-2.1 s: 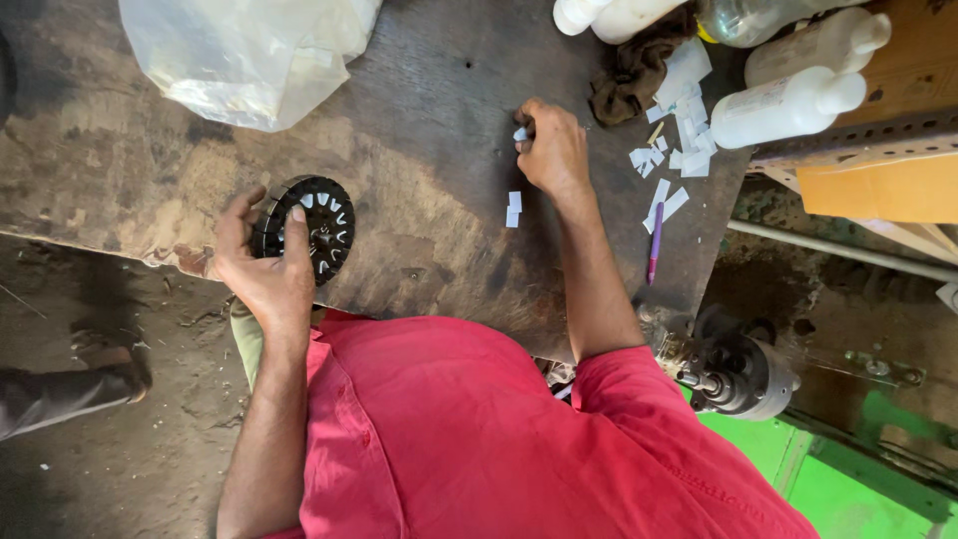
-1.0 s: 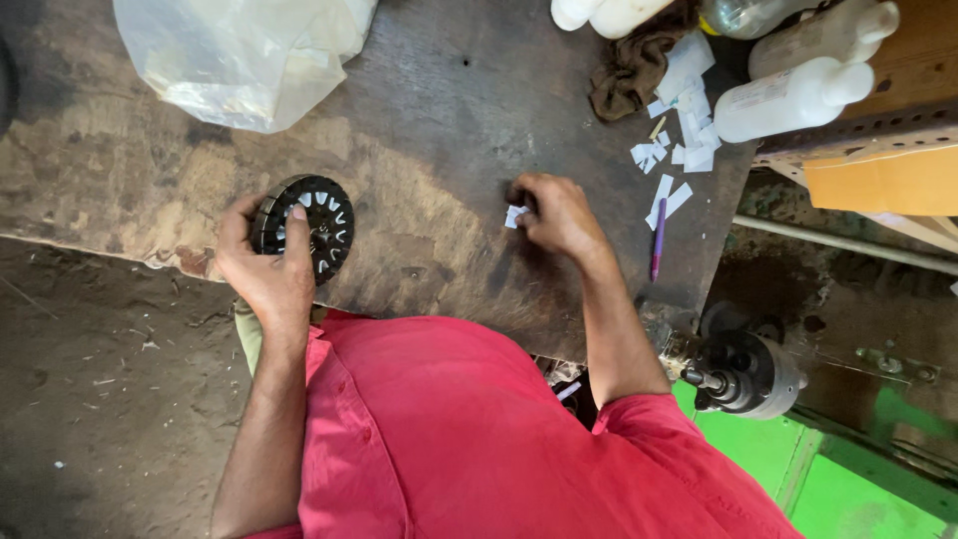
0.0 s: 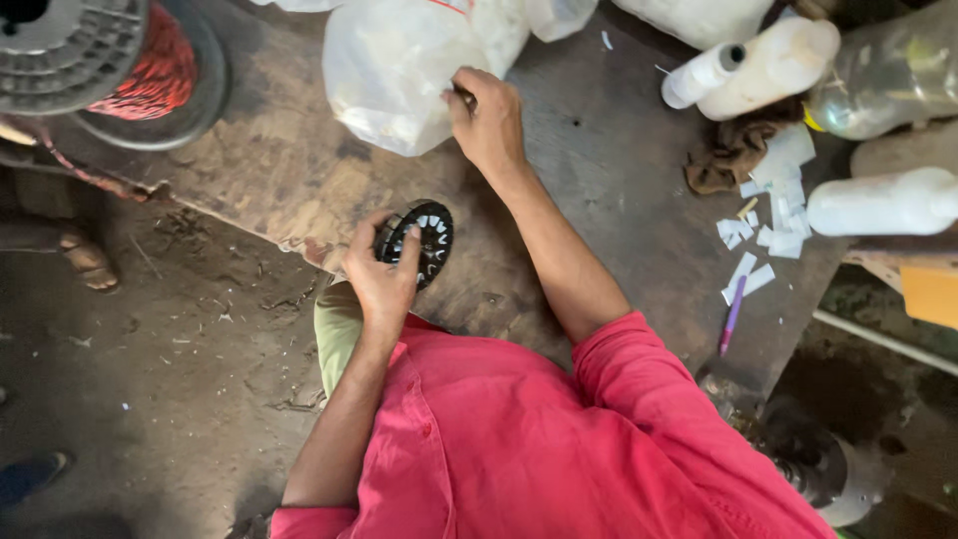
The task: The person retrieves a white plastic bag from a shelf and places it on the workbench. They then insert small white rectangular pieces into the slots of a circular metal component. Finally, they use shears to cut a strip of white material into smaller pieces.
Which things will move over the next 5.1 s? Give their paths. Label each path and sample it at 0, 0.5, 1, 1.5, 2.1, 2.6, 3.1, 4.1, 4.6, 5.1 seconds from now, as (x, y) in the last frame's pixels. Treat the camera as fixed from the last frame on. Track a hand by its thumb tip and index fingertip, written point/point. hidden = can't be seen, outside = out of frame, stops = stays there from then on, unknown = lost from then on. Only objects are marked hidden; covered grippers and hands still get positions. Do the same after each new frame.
small white paper piece: hidden hidden hidden hidden hidden hidden hidden (595, 184) (412, 213) (411, 216)
small white paper piece: (544, 211) (482, 139) (546, 228) (647, 222) (749, 216) (728, 218) hidden hidden hidden hidden
small white paper slips: (552, 211) (496, 138) (576, 229) (674, 222) (770, 214) (734, 217) hidden hidden hidden hidden
left hand: (411, 229)/(392, 213) (407, 223)/(382, 201) (407, 234)/(400, 221) (388, 235)/(379, 216) (411, 218)/(404, 201) (409, 214)/(404, 205) (403, 210)/(395, 199) (390, 227)/(387, 214) (388, 235)/(398, 210) (391, 238)/(401, 210)
right hand: (448, 98)/(455, 89) (488, 143)/(487, 126) (544, 232)/(549, 222) (448, 116)/(457, 77) (740, 217)/(764, 215) (720, 215)/(736, 206) (768, 218)/(775, 208) (595, 194)/(606, 182) (417, 216)/(419, 215) (420, 219)/(428, 188)

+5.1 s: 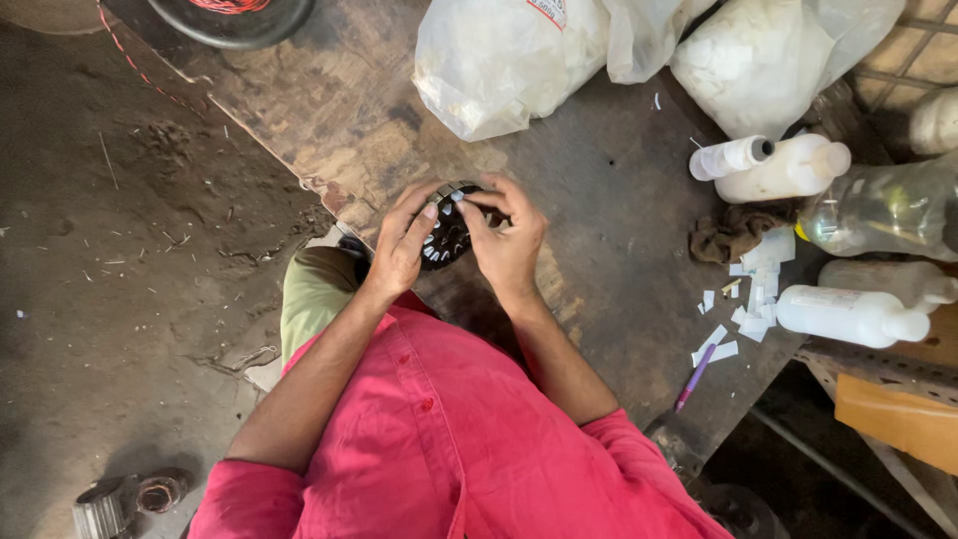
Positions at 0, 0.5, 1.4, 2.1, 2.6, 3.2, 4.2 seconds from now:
round slotted metal stator: (448, 226) (448, 228) (475, 270) (489, 271) (466, 229) (448, 230) (456, 92)
small white paper piece: (457, 196) (456, 199) hidden hidden hidden hidden (470, 254)
left hand: (433, 209)/(447, 187) (432, 212)/(445, 188) (491, 275)/(485, 233) (502, 284)/(506, 248) (490, 235)/(464, 158) (469, 202)/(460, 156) (471, 257)/(471, 238)
right hand: (463, 201)/(482, 176) (461, 200)/(481, 164) (511, 262)/(508, 248) (519, 271)/(515, 256) (506, 211)/(499, 202) (504, 210)/(514, 201) (691, 254)/(685, 247)

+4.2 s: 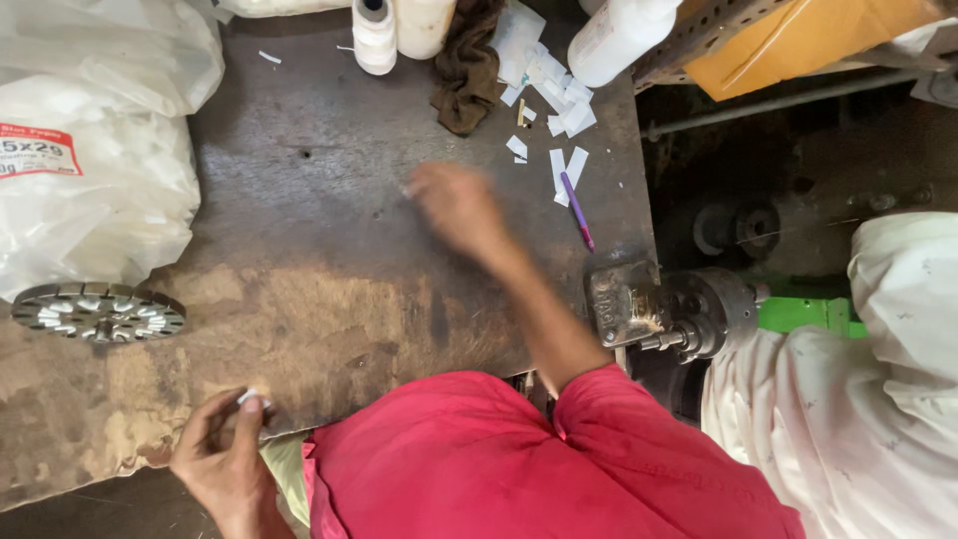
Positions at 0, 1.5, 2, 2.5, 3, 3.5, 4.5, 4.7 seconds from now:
long white paper strip: hidden hidden (263, 317) (168, 422) (157, 365) (133, 415) (298, 272) (319, 278)
small white paper piece: (251, 398) (240, 408) (225, 429) (141, 521) (199, 426) (190, 417) (337, 296) (358, 299)
left hand: (254, 401)/(239, 387) (238, 411)/(225, 399) (222, 437)/(209, 423) (143, 528)/(129, 520) (195, 431)/(185, 416) (184, 424)/(163, 417) (332, 298)/(313, 293) (351, 300)/(333, 294)
right hand: (420, 187)/(413, 183) (482, 129)/(486, 115) (302, 420)/(273, 353) (225, 411)/(208, 414) (204, 374)/(192, 343) (176, 411)/(165, 384) (567, 357)/(596, 314) (592, 345)/(613, 313)

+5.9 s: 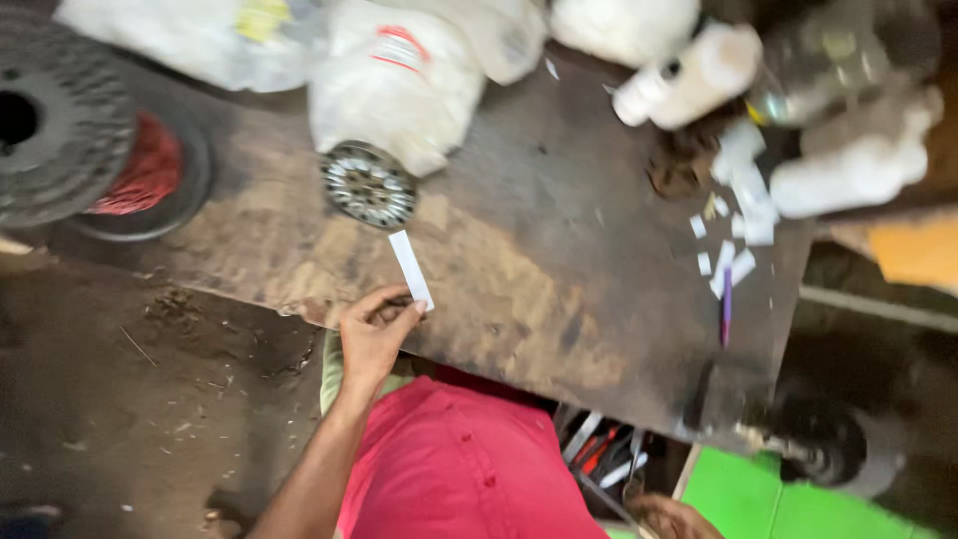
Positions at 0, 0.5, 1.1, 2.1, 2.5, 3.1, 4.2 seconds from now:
long white paper strip: (410, 269) (350, 304) (396, 285) (402, 270) (403, 270) (403, 271) (394, 286)
brass-handled metal shears: (611, 503) (492, 295) (519, 312) (489, 337) stops
small white paper piece: (424, 299) (375, 331) (421, 321) (431, 314) (432, 314) (431, 315) hidden
left hand: (419, 306)/(413, 289) (372, 342)/(362, 329) (417, 326)/(409, 316) (425, 319)/(417, 312) (427, 320)/(418, 311) (426, 324)/(416, 311) (406, 313)/(396, 304)
right hand: (638, 504)/(631, 478) (519, 330)/(509, 300) (535, 349)/(543, 337) (543, 405)/(510, 377) (538, 404)/(507, 375) (505, 402)/(506, 376) (499, 399)/(507, 376)

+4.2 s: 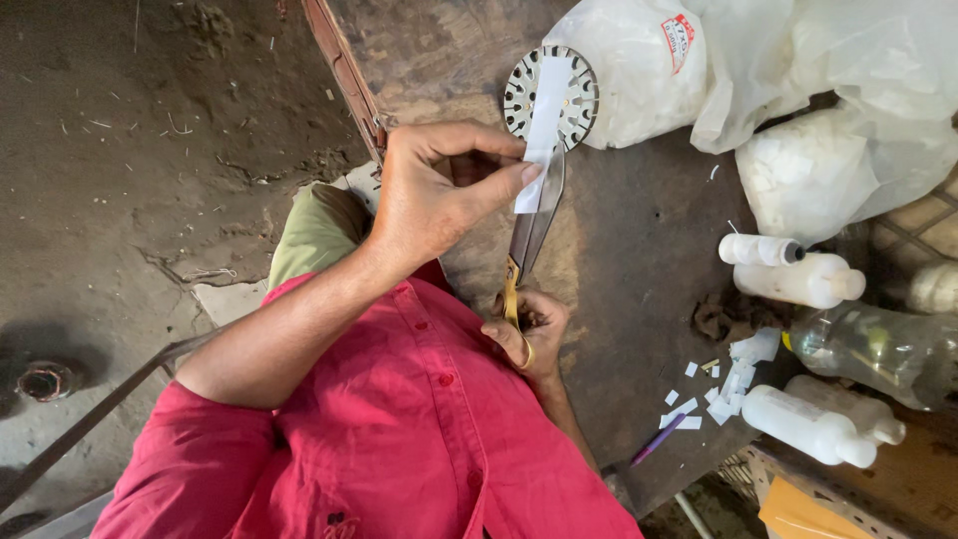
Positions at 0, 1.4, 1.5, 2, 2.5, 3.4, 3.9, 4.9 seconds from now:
long white paper strip: (542, 133) (531, 182) (533, 185) (534, 215) (506, 212) (494, 219) (467, 213) hidden
brass-handled metal shears: (518, 260) (518, 259) (519, 260) (529, 260) (520, 249) (511, 256) (493, 250) (541, 243)
left hand: (526, 169)/(525, 152) (527, 174)/(522, 158) (529, 174)/(523, 160) (529, 203)/(529, 187) (524, 179)/(521, 163) (494, 176)/(493, 157) (464, 173)/(462, 153) (391, 238)/(439, 190)
right hand: (488, 325)/(499, 313) (487, 310)/(498, 309) (488, 311)/(498, 309) (490, 303)/(500, 299) (483, 303)/(496, 305) (475, 306)/(489, 306) (462, 299)/(476, 307) (528, 279)/(547, 292)

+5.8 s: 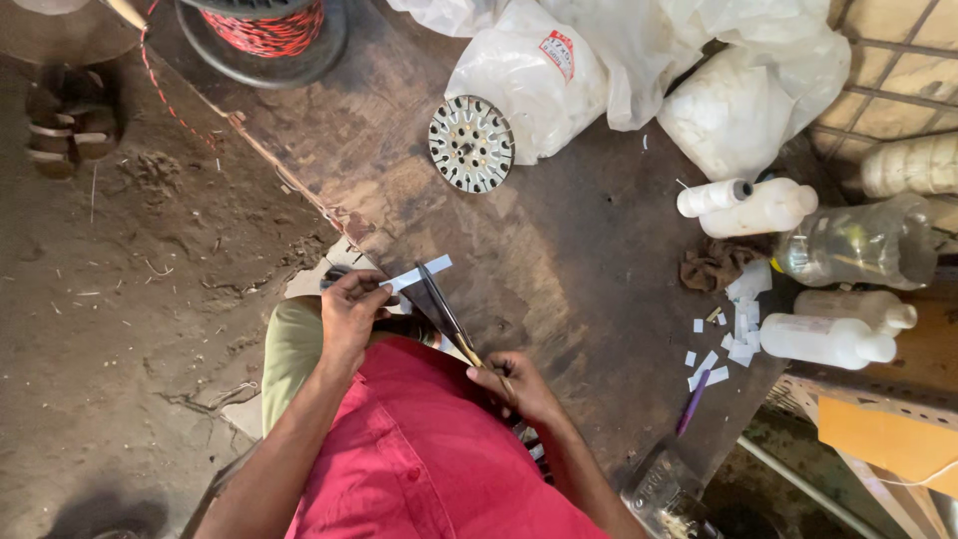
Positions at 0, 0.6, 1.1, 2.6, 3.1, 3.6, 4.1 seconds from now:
brass-handled metal shears: (460, 335) (452, 334) (453, 338) (464, 355) (449, 352) (446, 353) (467, 329)
left hand: (387, 287)/(385, 279) (382, 289)/(378, 281) (381, 295)/(376, 288) (385, 297)/(382, 292) (383, 295)/(380, 290) (382, 297)/(380, 293) (405, 296)/(403, 280)
right hand: (470, 372)/(484, 387) (463, 372)/(478, 388) (467, 378)/(481, 391) (492, 390)/(503, 407) (475, 387)/(479, 400) (459, 393)/(475, 401) (475, 371)/(488, 384)

